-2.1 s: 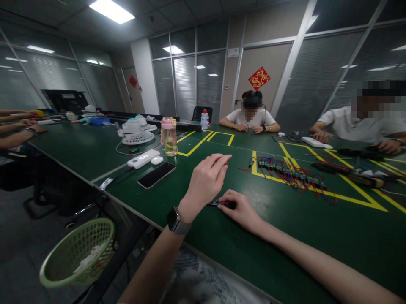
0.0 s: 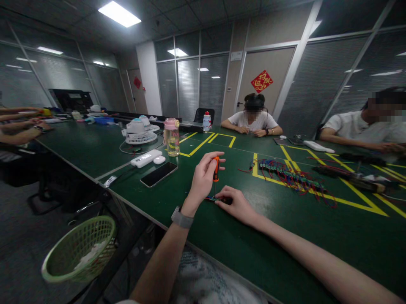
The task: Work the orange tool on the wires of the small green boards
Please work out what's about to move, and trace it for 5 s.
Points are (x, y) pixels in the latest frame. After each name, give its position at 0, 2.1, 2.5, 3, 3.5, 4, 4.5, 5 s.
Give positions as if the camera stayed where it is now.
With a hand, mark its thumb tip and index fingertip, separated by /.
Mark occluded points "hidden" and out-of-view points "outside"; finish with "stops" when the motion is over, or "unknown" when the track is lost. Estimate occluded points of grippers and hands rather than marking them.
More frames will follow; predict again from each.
right hand: (217, 202)/(214, 200) (214, 176)/(215, 175) (214, 175)/(215, 175) (215, 174)/(216, 176) (215, 175)/(214, 175) (212, 204)/(212, 200) stops

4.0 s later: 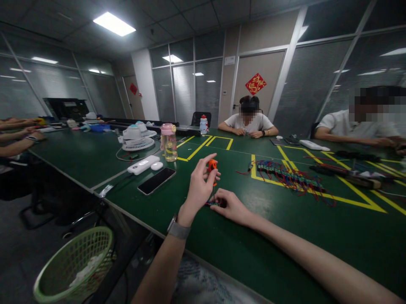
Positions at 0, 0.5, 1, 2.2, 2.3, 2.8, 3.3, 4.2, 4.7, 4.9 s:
orange and black screwdriver: (213, 170) (217, 173) (220, 175) (216, 172) (213, 174) (218, 175) (215, 172) stops
left hand: (216, 170)/(219, 157) (223, 170)/(225, 163) (222, 166)/(227, 162) (219, 168)/(222, 158) (222, 168)/(223, 161) (219, 167)/(225, 157) (221, 169)/(223, 159) (218, 167)/(223, 158) (219, 168)/(220, 160) (216, 165)/(221, 160)

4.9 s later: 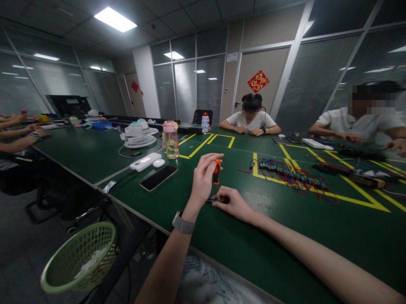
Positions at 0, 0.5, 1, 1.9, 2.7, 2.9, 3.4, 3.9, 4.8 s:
left hand: (218, 162)/(223, 157) (222, 164)/(224, 156) (220, 163)/(224, 158) (223, 165)/(225, 158) (221, 164)/(225, 156) (220, 164)/(221, 153) (222, 165)/(226, 158) (220, 164)/(225, 153) (226, 168)/(228, 159)

